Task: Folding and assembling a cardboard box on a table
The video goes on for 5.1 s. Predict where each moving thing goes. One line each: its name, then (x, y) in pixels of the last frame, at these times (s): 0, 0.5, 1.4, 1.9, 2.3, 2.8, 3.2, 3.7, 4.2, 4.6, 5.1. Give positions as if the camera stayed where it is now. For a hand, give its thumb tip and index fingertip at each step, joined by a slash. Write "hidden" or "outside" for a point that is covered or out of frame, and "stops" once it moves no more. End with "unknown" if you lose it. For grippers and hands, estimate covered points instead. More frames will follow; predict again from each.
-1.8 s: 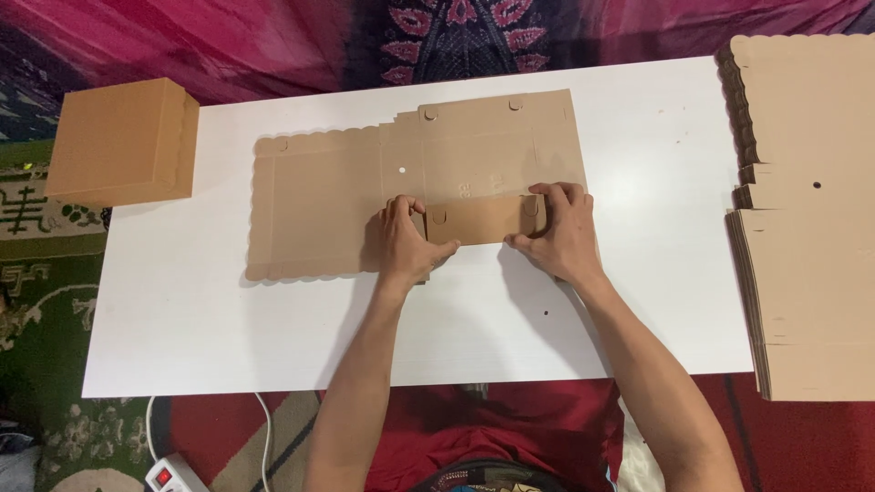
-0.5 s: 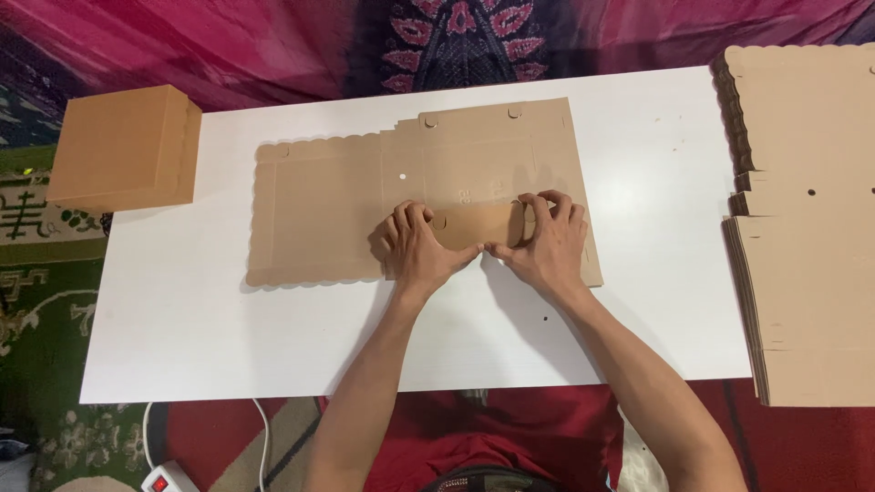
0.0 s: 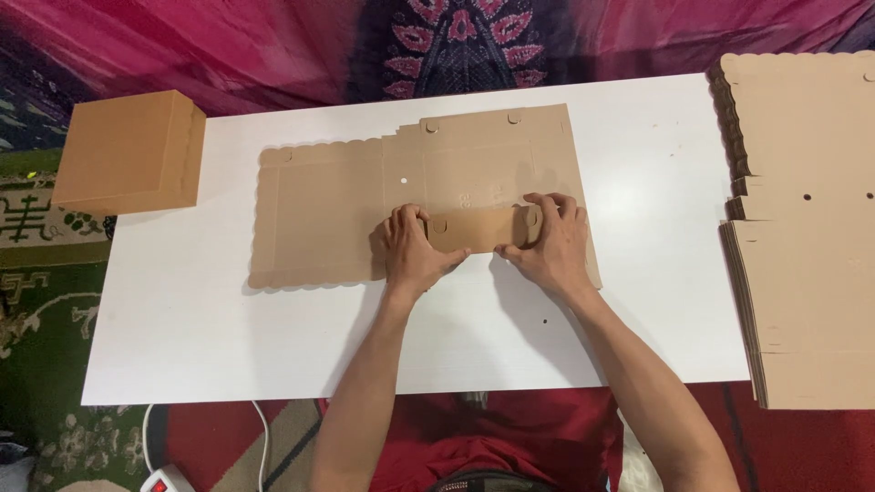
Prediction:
left hand: (467, 256)/(427, 223) (443, 258)/(417, 224) (427, 256)/(411, 228) (427, 257)/(412, 229) (425, 257)/(411, 231) (421, 255)/(413, 234) (423, 250)/(414, 234) (424, 245)/(414, 234) (422, 248)/(413, 233) (423, 251)/(413, 234) (429, 255)/(414, 234)
right hand: (496, 253)/(527, 199) (526, 251)/(541, 193) (543, 252)/(550, 199) (544, 253)/(553, 201) (550, 253)/(552, 203) (559, 249)/(554, 215) (560, 245)/(552, 215) (560, 239)/(553, 211) (556, 240)/(551, 211) (548, 243)/(553, 210) (547, 248)/(553, 211)

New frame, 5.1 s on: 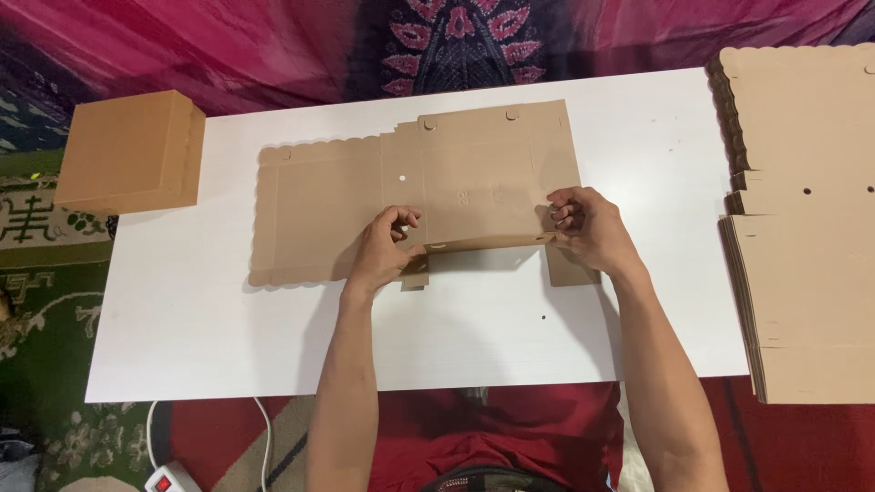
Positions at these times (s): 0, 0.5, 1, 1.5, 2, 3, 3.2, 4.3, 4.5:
left hand: (429, 252)/(413, 231) (429, 254)/(413, 231) (431, 259)/(413, 231) (431, 257)/(413, 230) (444, 257)/(418, 230) (486, 250)/(437, 224) (483, 251)/(436, 225) (431, 256)/(410, 229) (427, 256)/(409, 230)
right hand: (546, 243)/(552, 207) (544, 250)/(550, 210) (543, 251)/(549, 209) (543, 249)/(547, 206) (537, 249)/(544, 206) (491, 253)/(519, 210) (495, 252)/(521, 208) (554, 243)/(564, 211) (557, 242)/(568, 212)

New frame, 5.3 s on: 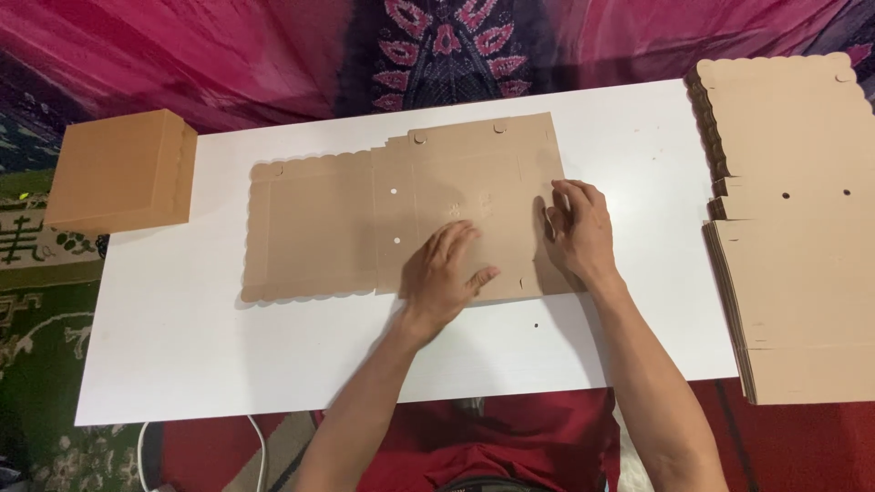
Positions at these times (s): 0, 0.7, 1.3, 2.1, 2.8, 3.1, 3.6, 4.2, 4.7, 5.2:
flat die-cut cardboard box blank: (416, 215) (415, 213) (380, 220) (359, 219) stops
left hand: (498, 270)/(478, 234) (525, 299)/(511, 254) (485, 269)/(459, 257) (461, 264)/(464, 250) (484, 329)/(476, 256) (485, 325)/(474, 254) (482, 323)/(473, 252) (482, 319)/(473, 254) (485, 315)/(473, 255) (485, 316)/(477, 262)
right hand: (553, 212)/(556, 187) (544, 215)/(529, 196) (501, 233)/(494, 217) (478, 252)/(477, 227) (484, 256)/(482, 244) (486, 268)/(486, 253) (503, 337)/(489, 278) (500, 334)/(492, 282) (500, 325)/(492, 285) (494, 320)/(488, 281)

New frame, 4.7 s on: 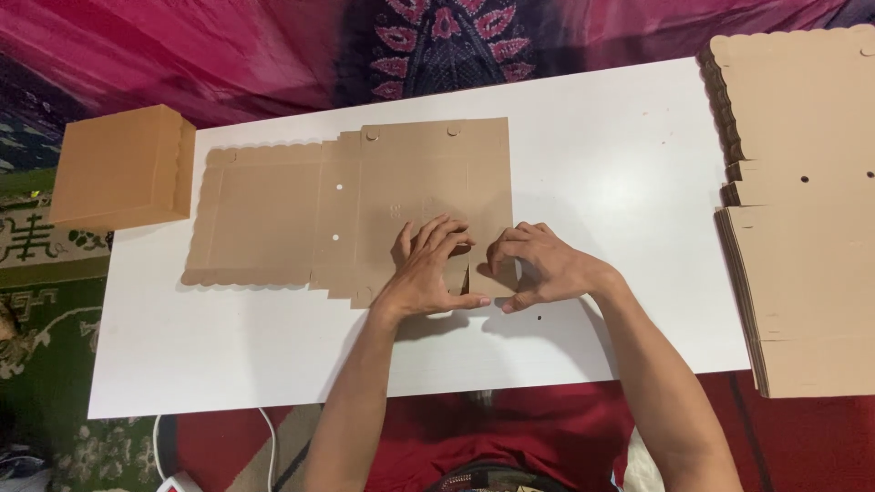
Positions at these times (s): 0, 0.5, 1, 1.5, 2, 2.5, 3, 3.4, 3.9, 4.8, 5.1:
left hand: (488, 308)/(475, 247) (488, 309)/(479, 253) (466, 282)/(479, 257) (472, 268)/(477, 256) (474, 256)/(473, 251) (475, 255)/(469, 245) (475, 253)/(468, 234) (479, 256)/(468, 225) (476, 251)/(463, 212) (479, 253)/(477, 233) (478, 252)/(477, 235)
right hand: (503, 318)/(495, 277) (497, 313)/(491, 273) (491, 296)/(484, 262) (490, 286)/(481, 255) (499, 259)/(502, 264) (492, 251)/(499, 260) (493, 251)/(500, 257) (493, 250)/(503, 255) (493, 248)/(503, 237) (495, 249)/(513, 224) (493, 249)/(515, 223)

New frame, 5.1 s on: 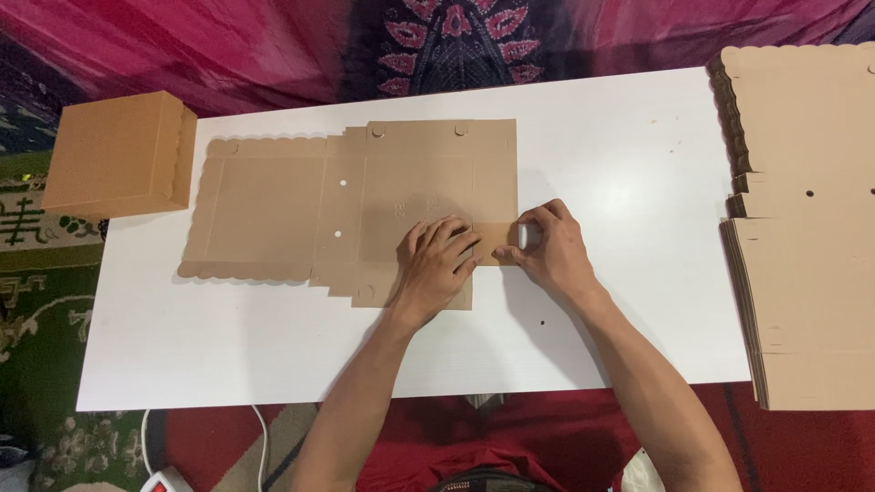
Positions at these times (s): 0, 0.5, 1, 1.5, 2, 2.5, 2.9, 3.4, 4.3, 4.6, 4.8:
right hand: (498, 252)/(521, 227) (493, 263)/(501, 232) (494, 266)/(497, 236) (507, 266)/(502, 237) (515, 266)/(506, 233) (502, 266)/(503, 237) (500, 266)/(502, 237) (500, 266)/(501, 239) (508, 267)/(504, 239) stops

